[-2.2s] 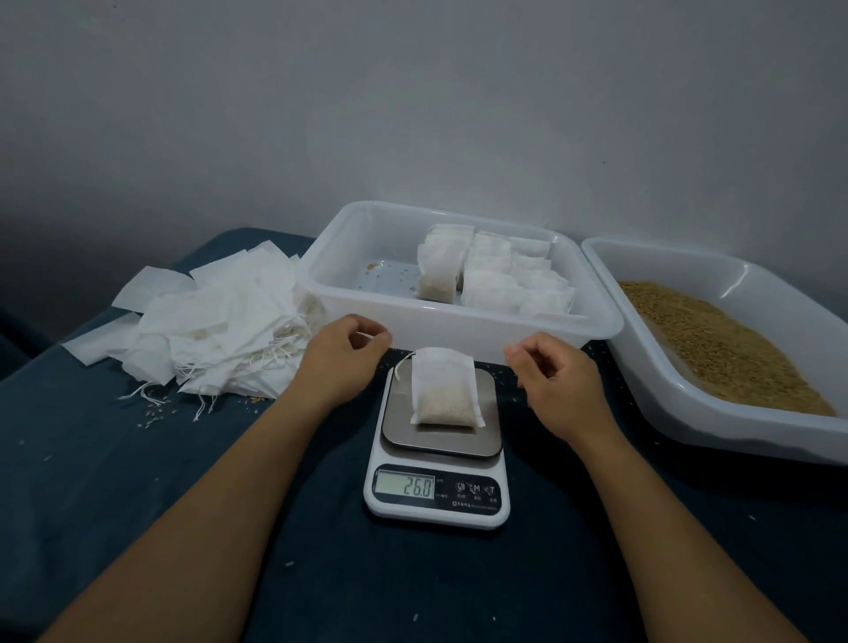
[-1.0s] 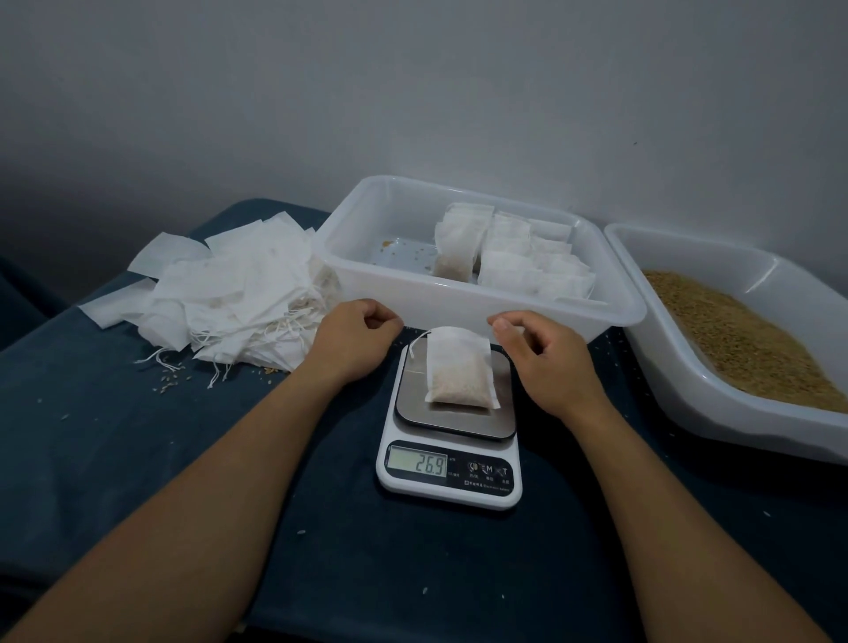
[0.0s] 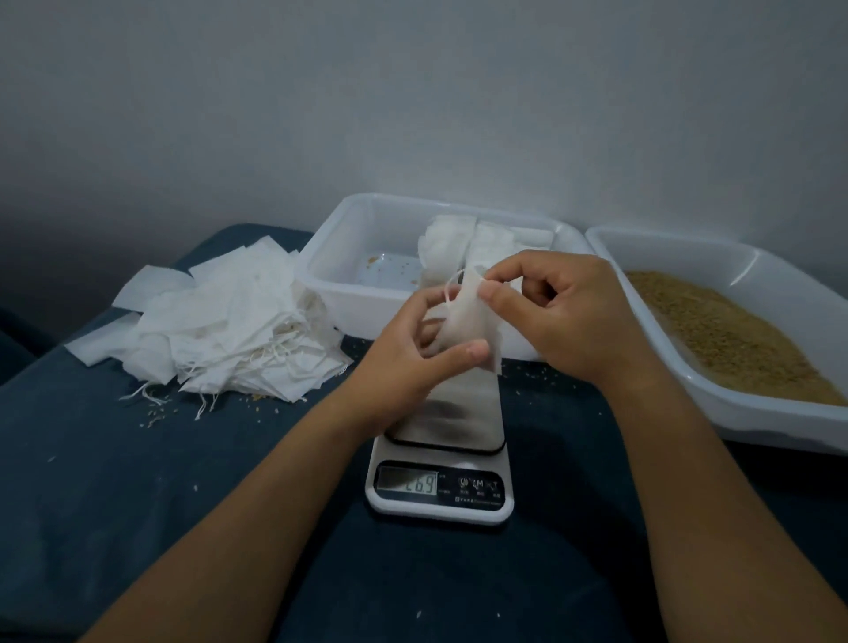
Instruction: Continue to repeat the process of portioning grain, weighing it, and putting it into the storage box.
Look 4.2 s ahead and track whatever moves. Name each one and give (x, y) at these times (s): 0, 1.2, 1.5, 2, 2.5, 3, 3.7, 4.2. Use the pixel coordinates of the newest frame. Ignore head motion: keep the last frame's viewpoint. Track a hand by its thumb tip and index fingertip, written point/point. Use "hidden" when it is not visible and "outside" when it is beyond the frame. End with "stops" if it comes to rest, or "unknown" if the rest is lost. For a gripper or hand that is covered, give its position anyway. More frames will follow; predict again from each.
white grain-filled drawstring pouch: (470, 322) (693, 243) (684, 251) (690, 246) (687, 249) (623, 272) (464, 317) (455, 363)
left hand: (485, 347)/(461, 294) (679, 269)/(660, 255) (679, 276)/(659, 258) (677, 271)/(654, 255) (676, 273)/(654, 252) (613, 312)/(604, 285) (483, 348)/(470, 307) (432, 351)/(427, 350)
right hand: (488, 283)/(487, 291) (731, 225)/(716, 263) (729, 222)/(689, 251) (747, 217)/(705, 239) (745, 217)/(711, 250) (633, 225)/(632, 232) (487, 309)/(486, 320) (473, 352)/(466, 344)

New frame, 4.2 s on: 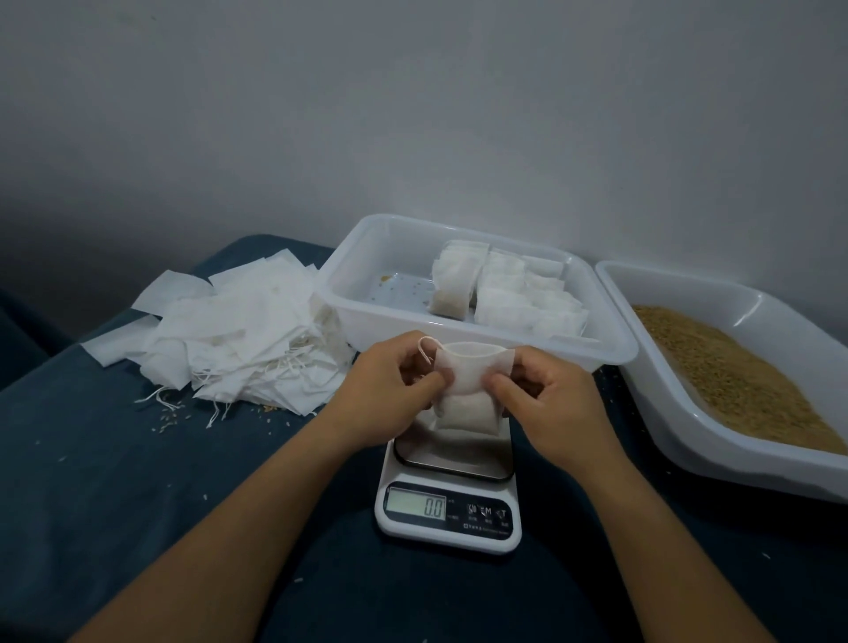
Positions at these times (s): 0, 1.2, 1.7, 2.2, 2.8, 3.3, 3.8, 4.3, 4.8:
white grain-filled drawstring pouch: (470, 387) (461, 403) (461, 403) (459, 404) (551, 296) (648, 275) (687, 290) (683, 294) (677, 292)
left hand: (447, 374)/(442, 373) (387, 366)/(392, 360) (390, 367)/(395, 362) (404, 335)/(410, 353) (551, 322)/(551, 315) (641, 298)/(628, 280) (681, 311)/(669, 285) (677, 316)/(660, 294) (676, 317)/(657, 295)
right hand: (487, 377)/(482, 369) (513, 387)/(508, 392) (504, 355)/(488, 371) (471, 376)/(479, 385) (586, 260)/(590, 267) (681, 261)/(659, 268) (723, 276)/(703, 291) (730, 273)/(705, 294) (734, 266)/(716, 301)

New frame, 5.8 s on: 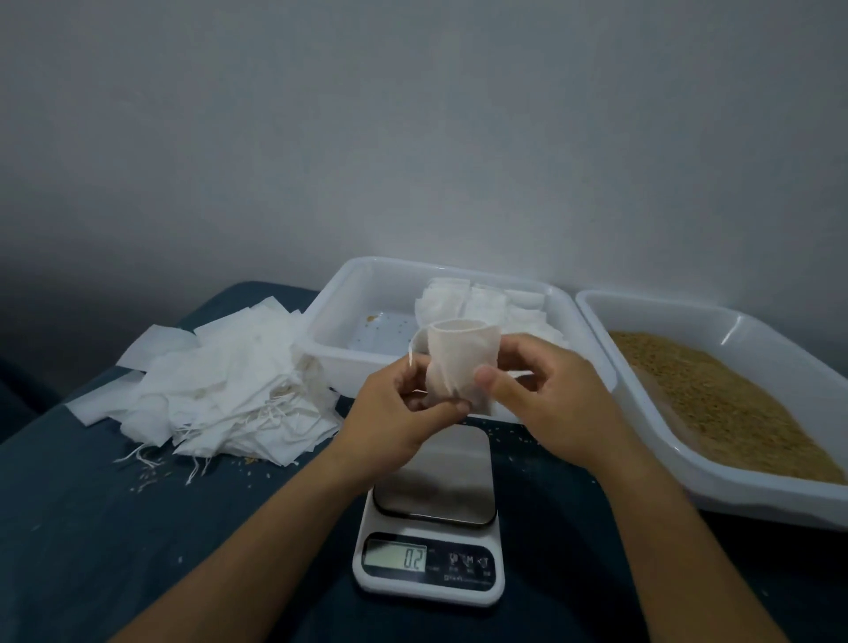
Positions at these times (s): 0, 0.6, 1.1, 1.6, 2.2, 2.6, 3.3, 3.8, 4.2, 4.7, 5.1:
white grain-filled drawstring pouch: (461, 363) (443, 431) (443, 450) (443, 450) (443, 450) (443, 450) (447, 404) (542, 298) (658, 322) (670, 315) (676, 310)
left hand: (473, 406)/(456, 370) (430, 424)/(423, 409) (394, 403)/(390, 389) (376, 410)/(377, 407) (377, 412)/(378, 409) (378, 412)/(379, 409) (418, 378)/(444, 384) (530, 317)/(526, 307) (647, 347)/(630, 320) (656, 337)/(642, 311) (662, 331)/(643, 306)
right hand: (476, 371)/(476, 352) (451, 430)/(473, 365) (489, 409)/(492, 405) (503, 419)/(501, 437) (501, 413)/(499, 431) (472, 396)/(464, 413) (460, 361)/(464, 363) (583, 293)/(575, 298) (672, 305)/(657, 317) (703, 309)/(693, 325) (709, 307)/(707, 329)

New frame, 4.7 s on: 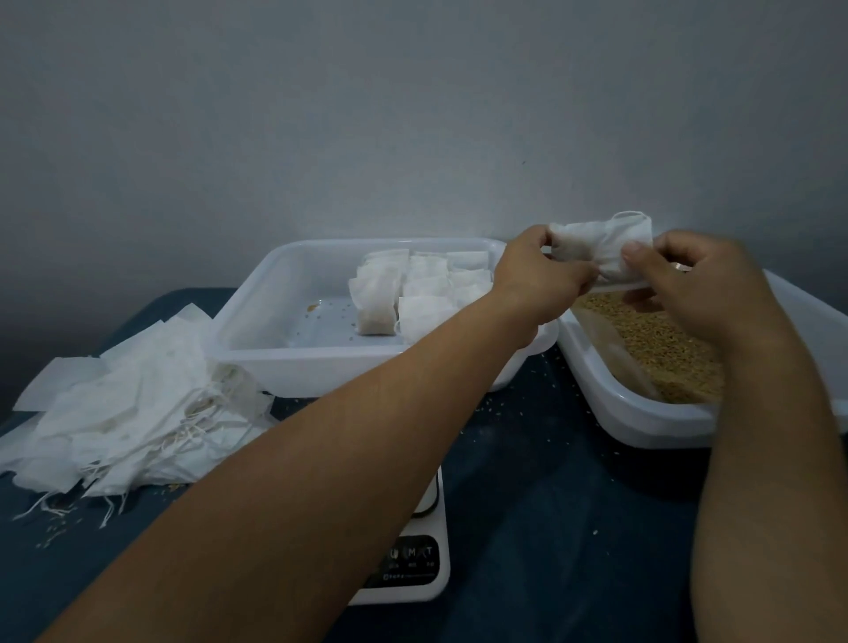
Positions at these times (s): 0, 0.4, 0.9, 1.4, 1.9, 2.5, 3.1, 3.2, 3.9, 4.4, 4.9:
white grain-filled drawstring pouch: (600, 251) (605, 244) (602, 249) (598, 249) (570, 244) (369, 366) (375, 415) (370, 427) (390, 433) stops
left hand: (589, 277)/(572, 251) (594, 269)/(572, 246) (591, 278)/(570, 251) (589, 280)/(568, 253) (579, 281)/(552, 262) (401, 411)/(382, 380) (353, 417)/(347, 406) (347, 427)/(339, 405) (300, 404)/(297, 397) stops
right hand: (628, 238)/(622, 258) (633, 235)/(637, 260) (632, 234)/(629, 259) (631, 236)/(639, 269) (600, 215)/(602, 218) (369, 357)/(367, 291) (395, 404)/(383, 393) (389, 420)/(377, 384) (439, 400)/(446, 416) (439, 390)/(439, 399) (391, 398)/(397, 412)

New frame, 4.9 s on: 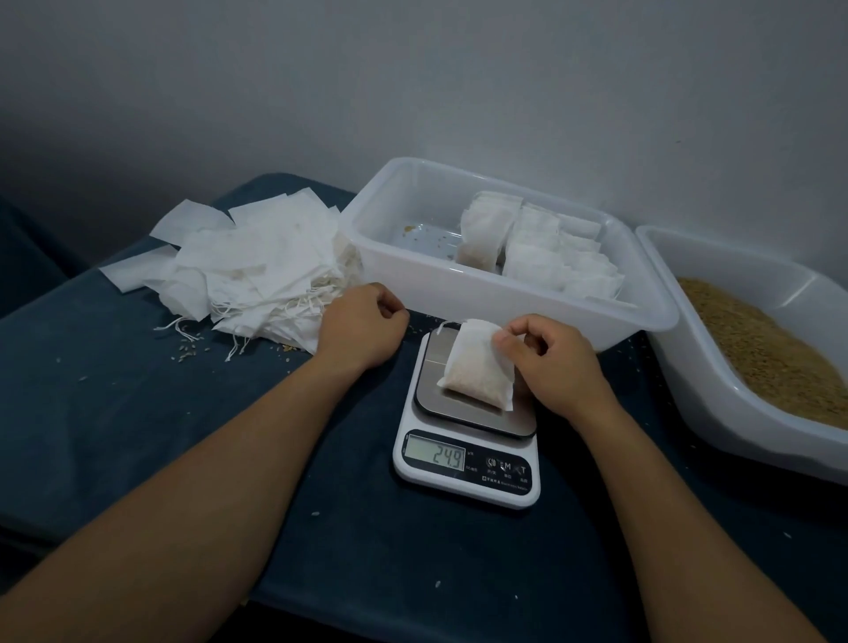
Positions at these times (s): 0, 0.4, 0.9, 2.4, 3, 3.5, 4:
white grain-filled drawstring pouch: (480, 363) (481, 330) (475, 224) (483, 250) stops
empty white drawstring pouch: hidden hidden hidden (242, 251) (223, 197) (483, 281) (490, 309)
right hand: (499, 332)/(502, 345) (504, 291)/(509, 301) (490, 193)/(488, 185) (279, 251)/(278, 262) (263, 203)/(266, 216) (534, 284)/(523, 296) (537, 307)/(537, 302)

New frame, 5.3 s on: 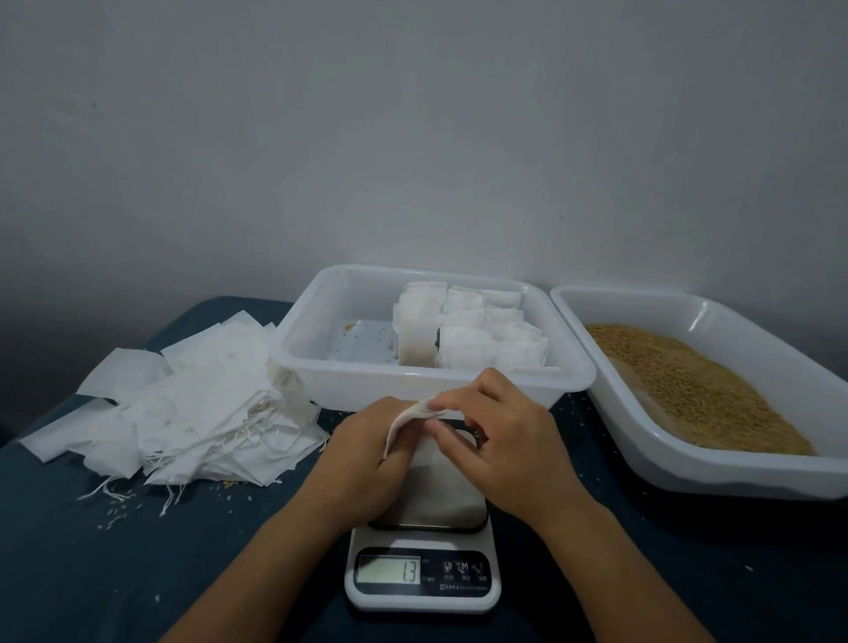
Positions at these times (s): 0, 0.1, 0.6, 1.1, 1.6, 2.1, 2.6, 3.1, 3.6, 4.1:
empty white drawstring pouch: (421, 437) (416, 437) (416, 422) (444, 403) (452, 410) (460, 405) (480, 421) (480, 422) (484, 430) (453, 400)
clear plastic scoop: (640, 388) (640, 388) (640, 388) (640, 388) (640, 388) (638, 385) (636, 383) (690, 394) (637, 384) (636, 278)
left hand: (416, 419)/(433, 428) (418, 422)/(441, 429) (412, 427)/(438, 409) (458, 433)/(483, 402) (480, 445)/(499, 419) (484, 437)/(485, 412) (509, 445)/(487, 430) (508, 449)/(502, 408) (507, 452)/(492, 434) (484, 423)/(466, 413)
right hand: (433, 418)/(435, 404) (432, 420)/(434, 413) (435, 430)/(429, 407) (452, 404)/(450, 402) (463, 411)/(473, 432) (582, 318)/(578, 321) (651, 409)/(680, 430) (720, 386)/(745, 392) (635, 381)/(659, 401) (657, 306)/(671, 325)

